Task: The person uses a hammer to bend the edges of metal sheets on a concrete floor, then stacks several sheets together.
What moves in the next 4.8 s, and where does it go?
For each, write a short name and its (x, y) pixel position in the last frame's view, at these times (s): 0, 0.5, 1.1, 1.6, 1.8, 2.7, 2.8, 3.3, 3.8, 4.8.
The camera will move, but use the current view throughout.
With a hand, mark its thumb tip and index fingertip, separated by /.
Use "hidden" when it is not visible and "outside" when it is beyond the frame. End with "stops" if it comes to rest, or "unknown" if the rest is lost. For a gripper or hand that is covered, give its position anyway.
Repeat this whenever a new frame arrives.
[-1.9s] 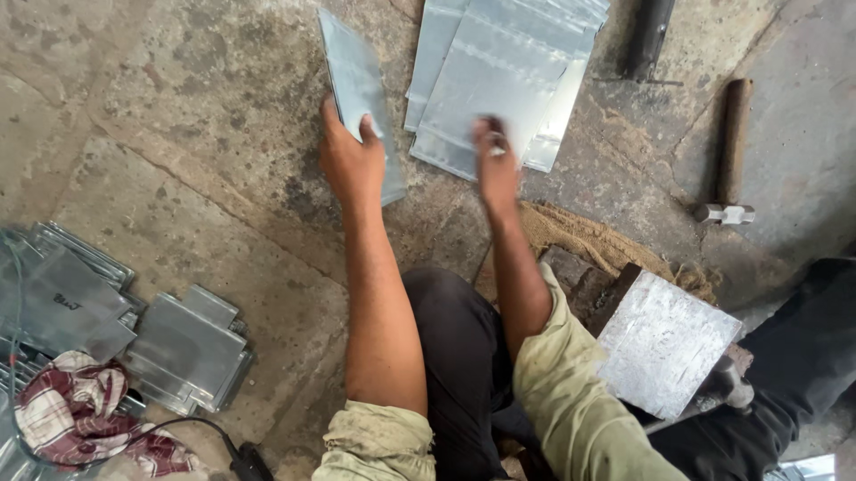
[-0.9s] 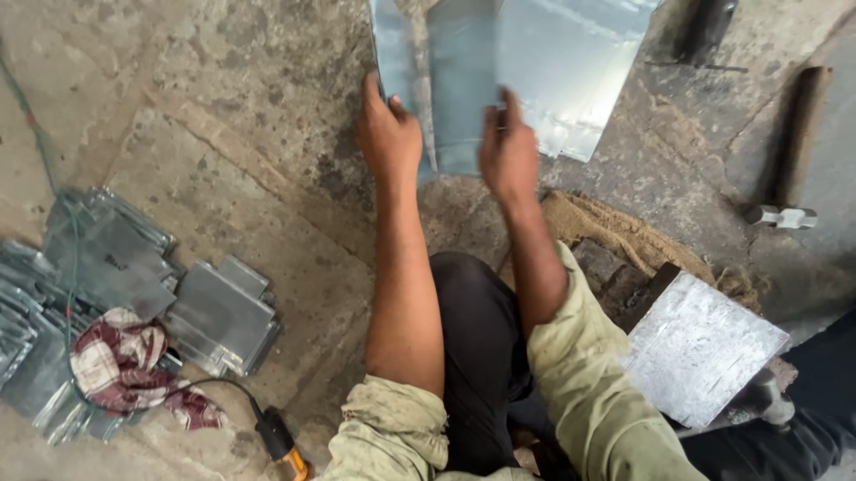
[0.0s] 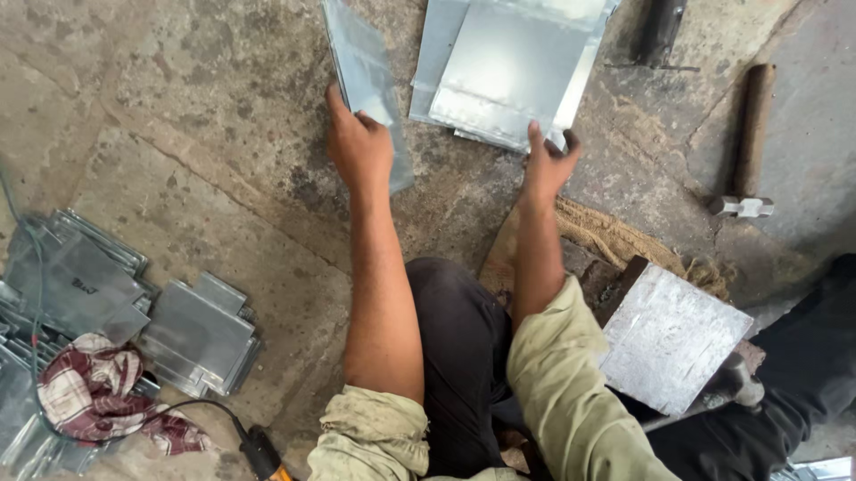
metal sheet: (508, 69) (430, 87) hidden hidden hidden hidden hidden hidden hidden hidden
metal sheet: hidden (529, 78) (540, 71) (469, 85) (421, 81) hidden hidden hidden hidden hidden
metal sheet: hidden hidden hidden hidden (504, 50) (478, 60) (469, 50) (423, 92) hidden hidden
metal sheet: hidden hidden hidden hidden hidden hidden hidden (510, 51) (510, 51) (438, 73)
left hand: (361, 117)/(334, 80) (362, 113)/(338, 79) (373, 113)/(348, 81) (372, 105)/(348, 73) (372, 97)/(346, 74) (374, 109)/(348, 80) (374, 107)/(348, 78) (375, 104)/(352, 80) (373, 101)/(346, 76) (369, 103)/(343, 70)
right hand: (533, 133)/(564, 137) (465, 140)/(462, 123) (556, 118)/(605, 108) (501, 99)/(509, 82) (439, 105)/(450, 85) (493, 111)/(516, 103) (484, 106)/(505, 85) (440, 161)/(452, 153) (477, 128)/(487, 123) (468, 151)/(477, 129)

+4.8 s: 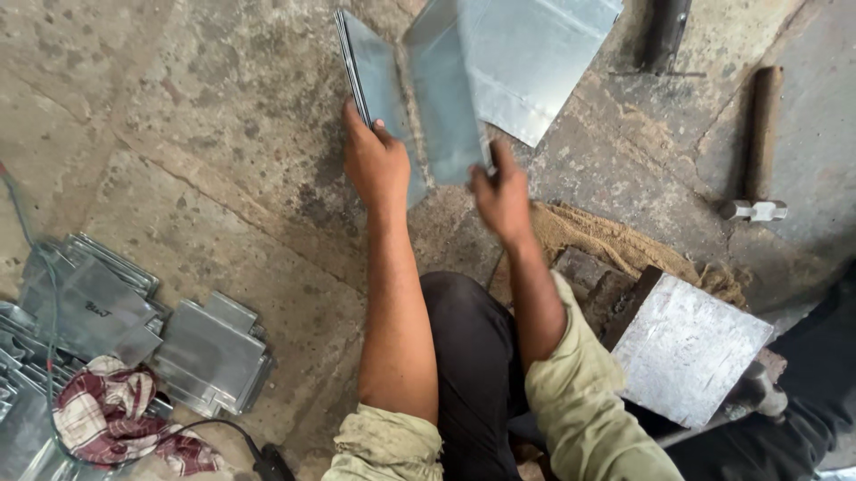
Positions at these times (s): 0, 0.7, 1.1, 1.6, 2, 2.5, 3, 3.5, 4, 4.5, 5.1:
metal sheet: (532, 60) (530, 59) (493, 81) hidden hidden hidden hidden hidden hidden hidden hidden
metal sheet: hidden hidden hidden (512, 43) (512, 43) (512, 43) (512, 43) (518, 60) (489, 69) hidden hidden
metal sheet: hidden hidden hidden hidden hidden hidden hidden hidden (545, 33) (545, 33) (553, 86)
left hand: (376, 122)/(351, 91) (381, 119)/(354, 93) (382, 119)/(357, 96) (387, 113)/(354, 94) (385, 127)/(355, 102) (387, 126)/(357, 99) (390, 125)/(360, 96) (387, 122)/(360, 98) (392, 125)/(363, 97) (394, 116)/(358, 94) (396, 119)/(362, 92)
right hand: (475, 166)/(484, 144) (535, 109)/(558, 104) (517, 124)/(527, 104) (494, 121)/(493, 110) (512, 135)/(541, 132) (512, 108)/(540, 99) (499, 126)/(505, 113) (503, 151)/(555, 136) (508, 115)/(520, 93) (532, 109)/(537, 102) (530, 142)/(565, 134)

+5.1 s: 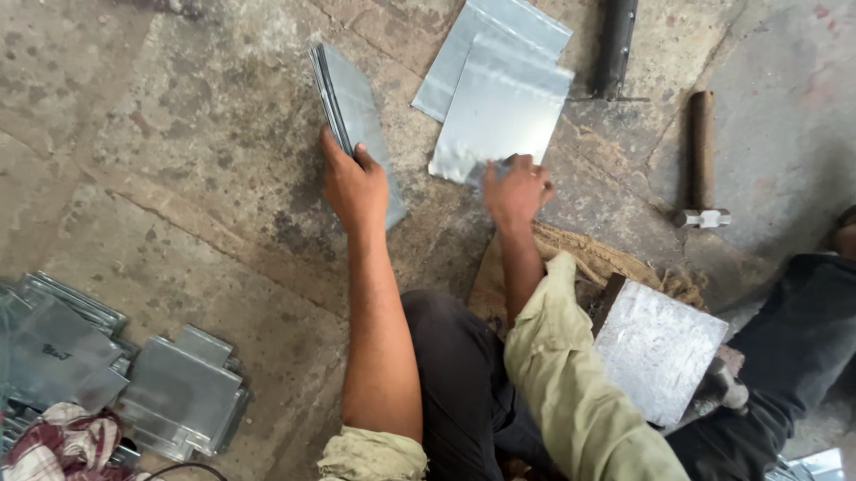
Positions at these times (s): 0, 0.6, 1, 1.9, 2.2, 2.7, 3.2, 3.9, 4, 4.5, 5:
stack of metal sheets: (354, 126) (351, 120) (351, 126) (357, 119) (352, 115) (354, 110) (368, 136) (352, 166) stops
metal sheet: (500, 112) (428, 119) hidden hidden hidden hidden hidden hidden hidden hidden hidden
metal sheet: (475, 40) (475, 40) (475, 40) (449, 62) (401, 121) hidden hidden hidden hidden hidden hidden
left hand: (359, 147)/(323, 123) (356, 144)/(322, 120) (372, 132)/(323, 121) (371, 149)/(330, 121) (370, 148)/(330, 122) (395, 161)/(338, 121) (360, 184)/(339, 131) (384, 204)/(356, 160) (383, 199)/(365, 169) (358, 166)/(342, 156) (333, 118)/(281, 107)
right hand: (491, 162)/(523, 153) (463, 137)/(477, 108) (458, 127)/(452, 115) (479, 63)/(512, 36) (440, 122)/(460, 87) (404, 131)/(390, 150) (377, 158)/(344, 170) (374, 175)/(383, 172) (381, 179)/(398, 180) (410, 198)/(428, 217) (407, 212)/(431, 183)

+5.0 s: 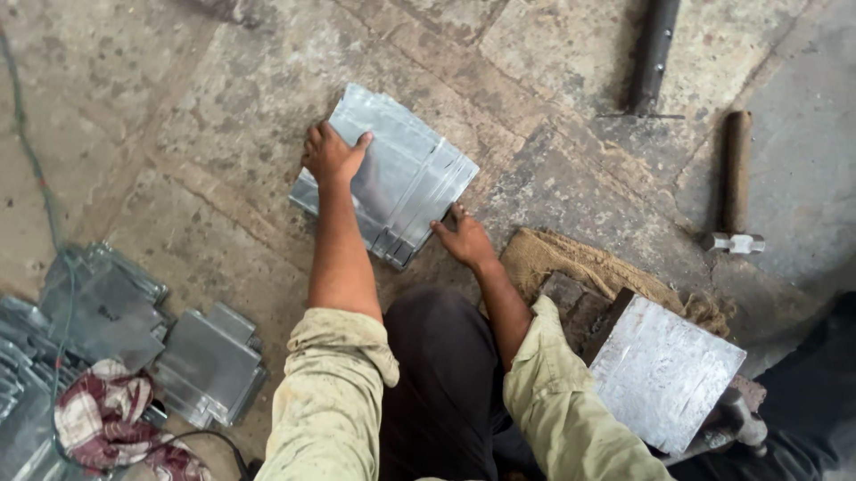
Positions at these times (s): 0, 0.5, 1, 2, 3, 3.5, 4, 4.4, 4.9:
stack of metal sheets: (385, 176) (410, 179) (411, 180) (440, 196) stops
metal sheet with creased edges: hidden hidden hidden outside outside outside outside (580, 297) (645, 293)
metal-handled hammer: (716, 441) (716, 441) (716, 441) (716, 441) (716, 441) (716, 441) (716, 441) (657, 368) (703, 414)
left hand: (372, 135)/(327, 123) (414, 165)/(363, 136) (415, 163)/(379, 130) (589, 374)/(590, 318) (611, 363)/(620, 348) (595, 362)/(600, 343) (583, 308)/(602, 300) (528, 226)/(511, 210) (594, 234)/(554, 209)
right hand: (433, 225)/(459, 200) (430, 230)/(467, 194) (434, 262)/(463, 203) (770, 421)/(795, 401) outside outside (720, 406)/(723, 407) (653, 354)/(668, 350) (685, 388)/(679, 390)

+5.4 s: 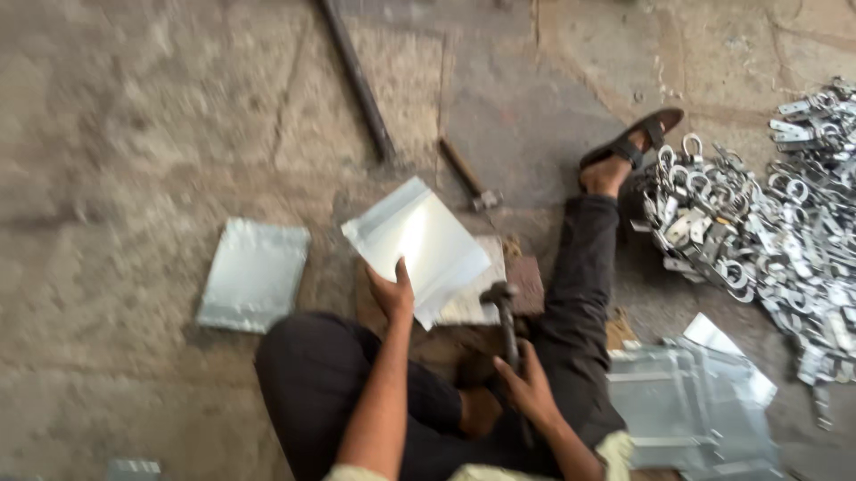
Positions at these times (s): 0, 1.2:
metal sheet with creased edges: (416, 250) (400, 243)
metal-handled hammer: (510, 345) (628, 265)
right hand: (496, 358)/(506, 346) (614, 329)/(597, 324)

